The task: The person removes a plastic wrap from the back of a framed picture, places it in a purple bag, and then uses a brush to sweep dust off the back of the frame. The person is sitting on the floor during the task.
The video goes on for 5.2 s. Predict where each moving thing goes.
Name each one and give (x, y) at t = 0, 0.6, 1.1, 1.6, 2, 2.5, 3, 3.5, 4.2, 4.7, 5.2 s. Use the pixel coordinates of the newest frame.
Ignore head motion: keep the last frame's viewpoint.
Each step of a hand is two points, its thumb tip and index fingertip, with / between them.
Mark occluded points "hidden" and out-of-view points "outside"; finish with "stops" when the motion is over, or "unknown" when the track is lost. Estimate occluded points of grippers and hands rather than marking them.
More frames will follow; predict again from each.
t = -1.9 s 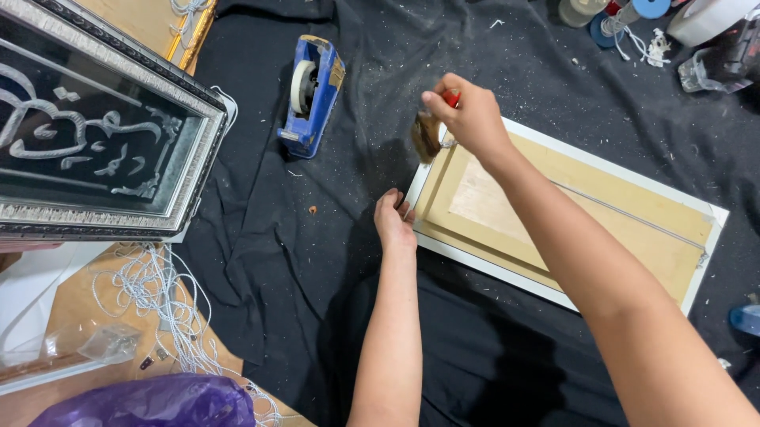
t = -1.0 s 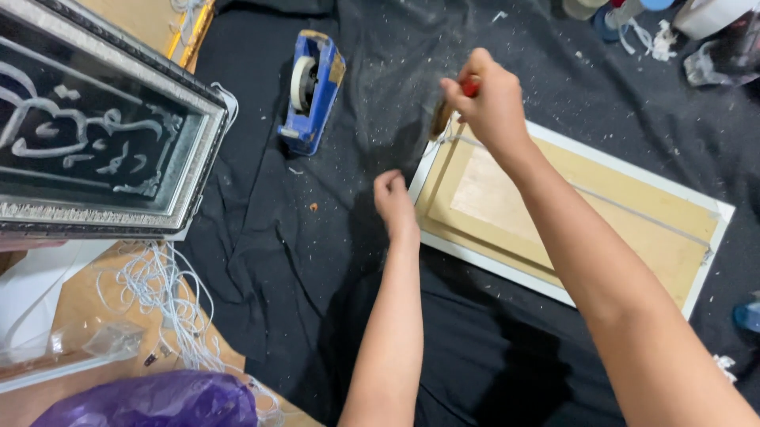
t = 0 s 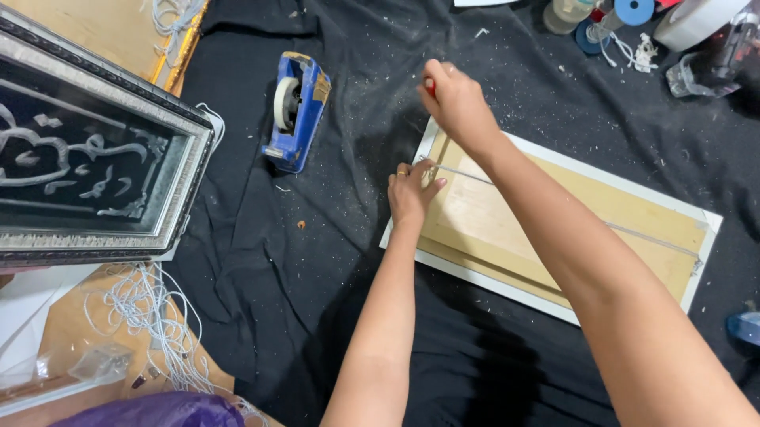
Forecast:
red-handled paintbrush: (437, 97) (432, 122) (441, 113) (437, 104) (438, 99) (470, 91) (525, 109) (705, 198) (501, 107) (614, 158) outside
left hand: (446, 176)/(432, 166) (443, 175)/(428, 174) (444, 175)/(434, 165) (445, 177)/(441, 168) (446, 177)/(442, 167) (448, 178)/(423, 162) (460, 183)/(445, 162) (498, 225)/(485, 206) (476, 225)/(479, 208) (477, 219)/(476, 210) (479, 222)/(482, 214)
right hand: (422, 88)/(431, 85) (415, 84)/(433, 86) (447, 80)/(458, 79) (429, 74)/(439, 77) (435, 66)/(458, 76) (464, 69)/(473, 72) (542, 82)/(557, 96) (745, 183)/(755, 191) (507, 85)/(516, 100) (646, 132)/(653, 140) outside

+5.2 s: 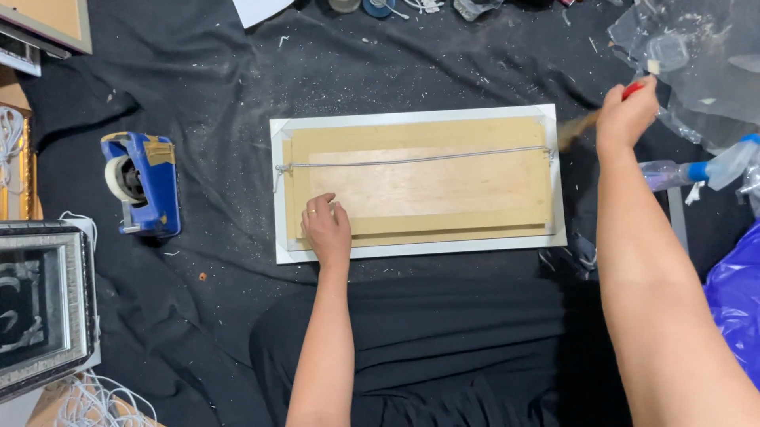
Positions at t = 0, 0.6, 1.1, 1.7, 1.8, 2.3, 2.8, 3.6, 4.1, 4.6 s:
red-handled paintbrush: (593, 117) (590, 147) (609, 240) (606, 265) (608, 241) (412, 294) (438, 257) (292, 268) (285, 256) (270, 273)
left hand: (334, 206)/(334, 198) (440, 265)/(440, 262) (412, 259)/(405, 256) (416, 268)/(399, 259) (411, 268)/(402, 262) (323, 290)/(321, 276) (245, 267)/(248, 266) (228, 276)/(231, 278) (230, 272)/(235, 277) (262, 251)/(267, 246)
right hand: (626, 87)/(631, 93) (618, 130)/(627, 138) (629, 217)/(635, 221) (621, 235)/(629, 236) (612, 233)/(624, 233) (422, 297)/(427, 288) (416, 271)/(422, 263) (285, 277)/(292, 275) (277, 257)/(282, 256) (262, 269)/(274, 263)

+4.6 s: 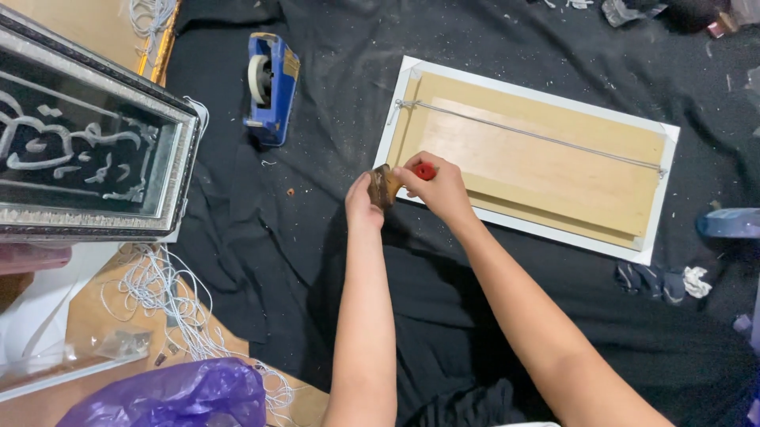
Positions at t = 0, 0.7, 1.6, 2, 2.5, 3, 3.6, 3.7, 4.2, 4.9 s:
red-handled paintbrush: (398, 180) (379, 144) (405, 56) (403, 68) (480, 94) (615, 145) (555, 157) (634, 185) (431, 165) (661, 238)
left hand: (368, 171)/(368, 171) (345, 176)/(339, 180) (365, 162)/(375, 162) (367, 160)/(377, 159) (362, 164)/(370, 166) (367, 161)/(375, 163) (364, 167)/(372, 170) (367, 166)/(375, 169) (364, 172)/(371, 174) (369, 167)/(375, 170)
right hand: (394, 173)/(402, 173) (370, 146)/(377, 139) (394, 42)/(405, 41) (395, 54)/(410, 59) (493, 77)/(496, 84) (619, 130)/(622, 138) (569, 147)/(571, 154) (657, 176)/(658, 185) (424, 162)/(432, 165) (674, 223)/(674, 234)

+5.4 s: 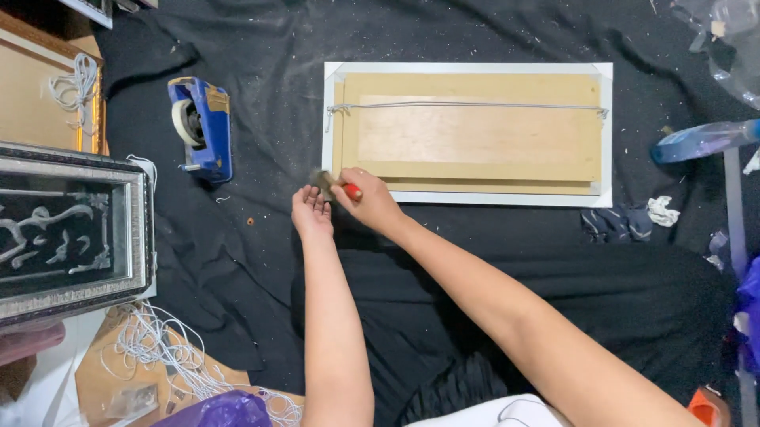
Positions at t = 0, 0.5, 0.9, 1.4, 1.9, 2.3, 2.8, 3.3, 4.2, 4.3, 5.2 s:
red-handled paintbrush: (336, 186) (385, 163) (362, 181) (353, 191) (536, 200) (533, 209) (556, 212) (321, 215) (631, 204) (656, 194) (639, 160)
left hand: (302, 188)/(308, 188) (298, 192)/(303, 191) (299, 187)/(303, 187) (302, 190)/(308, 190) (304, 190)/(310, 190) (305, 196)/(312, 197) (307, 192)/(314, 193) (280, 209)/(282, 211) (381, 187)/(362, 176) (392, 184)/(399, 190) (437, 193)/(439, 193)
right hand: (333, 191)/(342, 188) (389, 157)/(392, 168) (360, 180)/(367, 184) (349, 190)/(358, 190) (539, 201)/(543, 195) (530, 217)/(534, 208) (543, 222)/(541, 215) (324, 241)/(322, 234) (629, 203)/(637, 195) (655, 191)/(663, 185) (642, 149)/(645, 149)

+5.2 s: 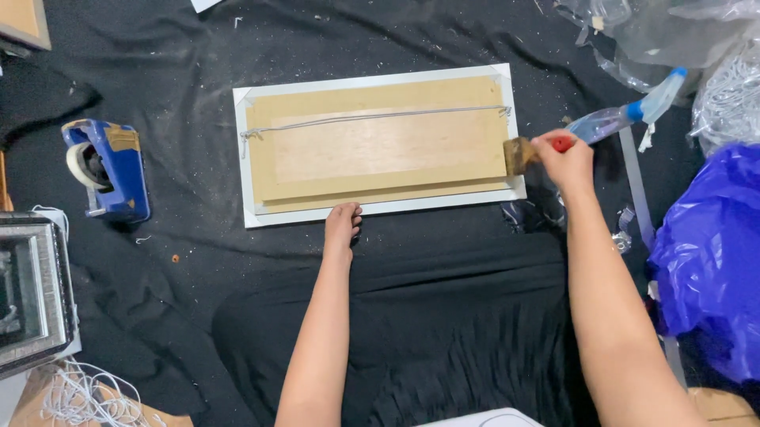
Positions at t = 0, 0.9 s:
red-handled paintbrush: (532, 152) (536, 81)
right hand: (532, 142)/(535, 141) (529, 70)/(534, 69)

